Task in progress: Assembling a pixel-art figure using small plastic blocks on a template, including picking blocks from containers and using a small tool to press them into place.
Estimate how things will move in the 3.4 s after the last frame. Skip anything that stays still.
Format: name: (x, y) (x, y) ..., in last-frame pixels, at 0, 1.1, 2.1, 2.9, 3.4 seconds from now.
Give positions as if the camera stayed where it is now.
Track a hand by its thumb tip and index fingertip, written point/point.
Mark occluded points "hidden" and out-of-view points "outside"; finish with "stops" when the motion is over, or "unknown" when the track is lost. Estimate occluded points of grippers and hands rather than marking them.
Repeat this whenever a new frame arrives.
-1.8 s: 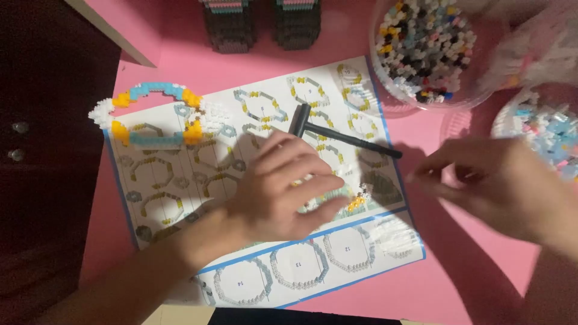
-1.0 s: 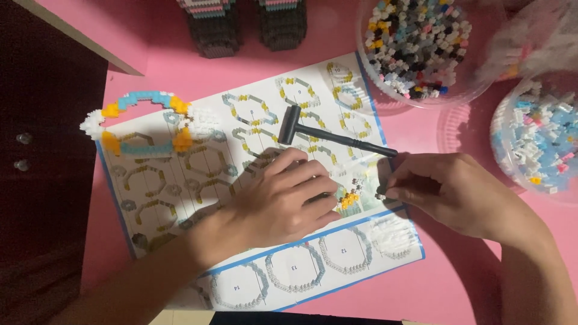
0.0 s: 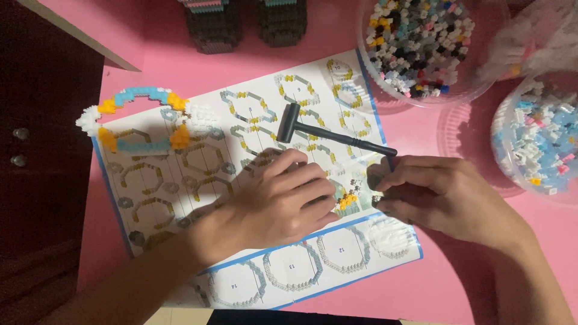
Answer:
tiny white block: (376, 200) (364, 187) (363, 187) hidden hidden
left hand: (343, 208)/(322, 205) (343, 209)/(323, 205) (342, 208)/(326, 205) (340, 202)/(317, 209) (323, 190)/(303, 214)
right hand: (381, 208)/(381, 194) (375, 194)/(368, 191) (371, 196)/(368, 187) (366, 188)/(388, 187) (388, 189)/(391, 193)

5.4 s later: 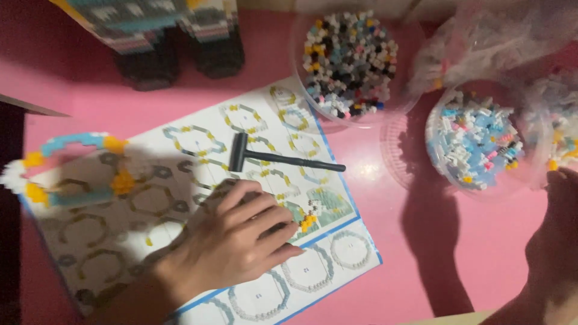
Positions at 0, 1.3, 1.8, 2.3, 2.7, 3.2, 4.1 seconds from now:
oblong yellow block: hidden hidden hidden hidden (339, 213) (340, 201) (333, 207)
left hand: (308, 243)/(286, 234) (303, 224)/(290, 231) (305, 224)/(292, 230) (302, 228)/(293, 233) (300, 228)/(289, 234) (296, 226)/(293, 229) (291, 216)/(290, 221)

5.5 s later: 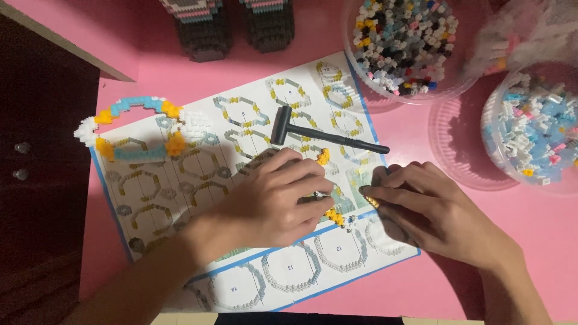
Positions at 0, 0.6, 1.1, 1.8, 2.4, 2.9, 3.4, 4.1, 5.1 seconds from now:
oblong yellow block: (371, 201) (362, 213) (359, 213) (359, 213) (358, 214) (358, 212) (358, 213) (358, 215) (353, 209)
left hand: (324, 203)/(327, 204) (325, 203)/(326, 203) (325, 204)/(327, 201) (327, 208)/(329, 203) (333, 212)/(328, 201) (330, 215)/(329, 200) (328, 217)/(329, 198) (328, 216)/(327, 202) (329, 211)/(322, 204)
right hand: (384, 216)/(366, 191) (364, 227)/(358, 202) (361, 225)/(356, 202) (361, 228)/(354, 203) (359, 227)/(353, 205) (361, 225)/(357, 201) (360, 226)/(355, 205) (360, 229)/(358, 208) (357, 255)/(351, 219)

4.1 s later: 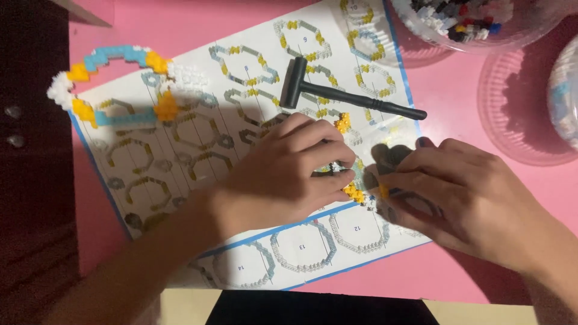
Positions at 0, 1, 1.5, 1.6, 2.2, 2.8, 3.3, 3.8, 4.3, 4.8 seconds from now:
partly built yellow and white block ring: (353, 192) (352, 193) (354, 193) (356, 194) (356, 173) (357, 177) (361, 177) (362, 179) (363, 180) (358, 182)
oblong yellow block: (384, 191) (379, 184) (379, 184) (381, 182) (361, 146) (370, 150) (371, 152) (372, 156) stops
left hand: (349, 192)/(348, 176) (350, 186)/(343, 179) (354, 199)/(348, 179) (356, 200)/(343, 183) (368, 196)/(332, 177) (367, 179)/(332, 179) (370, 188)/(337, 182) (368, 183)/(363, 154) (365, 181)/(359, 157) (361, 187)/(356, 157)
right hand: (385, 207)/(385, 183) (380, 235)/(376, 196) (376, 221)/(388, 193) (381, 221)/(406, 185) (389, 207)/(400, 182) (357, 210)/(371, 168) (363, 202)/(381, 168) (381, 207)/(402, 168) outside outside

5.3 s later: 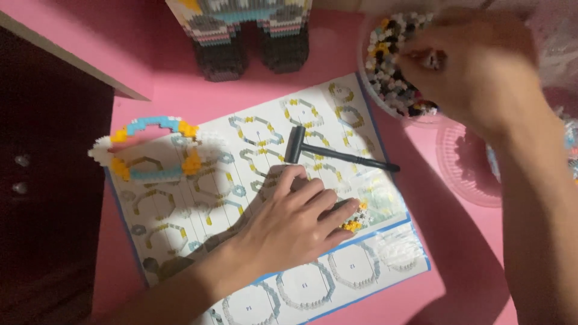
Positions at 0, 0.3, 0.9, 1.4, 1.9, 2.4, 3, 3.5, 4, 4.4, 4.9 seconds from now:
oblong yellow block: (363, 206) (364, 204) (366, 204) (365, 204) (374, 215) (367, 213) (369, 215) (372, 227) (369, 228) stops
tiny yellow block: hidden hidden hidden (428, 80) (405, 202) (386, 207) (384, 207) (386, 206) (379, 215) (372, 225) (371, 225)
left hand: (354, 228)/(350, 204) (355, 224)/(352, 202) (356, 224)/(354, 202) (355, 222)/(354, 201) (349, 222)/(365, 208) (361, 242)/(357, 215) (360, 233)/(339, 230) (344, 223)/(340, 231) (338, 225)/(340, 229) (336, 223)/(340, 228) (332, 221)/(339, 227)
right hand: (416, 54)/(407, 50) (461, 103)/(460, 110) (424, 85)/(413, 80) (440, 87)/(444, 87) (407, 210)/(408, 206) (386, 214)/(392, 206) (389, 216)/(382, 200) (389, 219)/(384, 200) (388, 223)/(381, 214) (382, 234)/(373, 224) (377, 233)/(374, 223)

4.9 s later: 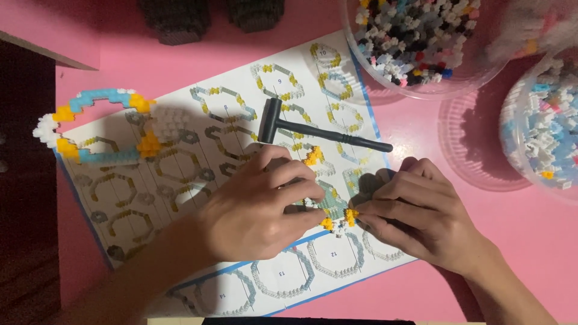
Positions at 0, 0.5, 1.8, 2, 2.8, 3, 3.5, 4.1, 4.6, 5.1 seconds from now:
tiny yellow block: (355, 213) (355, 212) hidden hidden (364, 209) (364, 209) (363, 201) (362, 193) (362, 207) (355, 211)
left hand: (311, 208)/(319, 214) (314, 210)/(321, 211) (301, 214)/(292, 226) (296, 213)/(291, 225) (311, 210)/(318, 215) (314, 211)/(321, 215) (314, 213)/(325, 214) (315, 215)/(323, 215) (315, 214)/(321, 213) (319, 212)/(319, 212)
right hand: (361, 222)/(358, 210) (361, 219)/(357, 207) (365, 212)/(360, 222) (364, 221)/(366, 248) (363, 236)/(366, 202) (385, 233)/(384, 204) (368, 219)/(367, 203) (368, 210)/(369, 189) (376, 212)/(366, 201) (367, 218)/(359, 205)

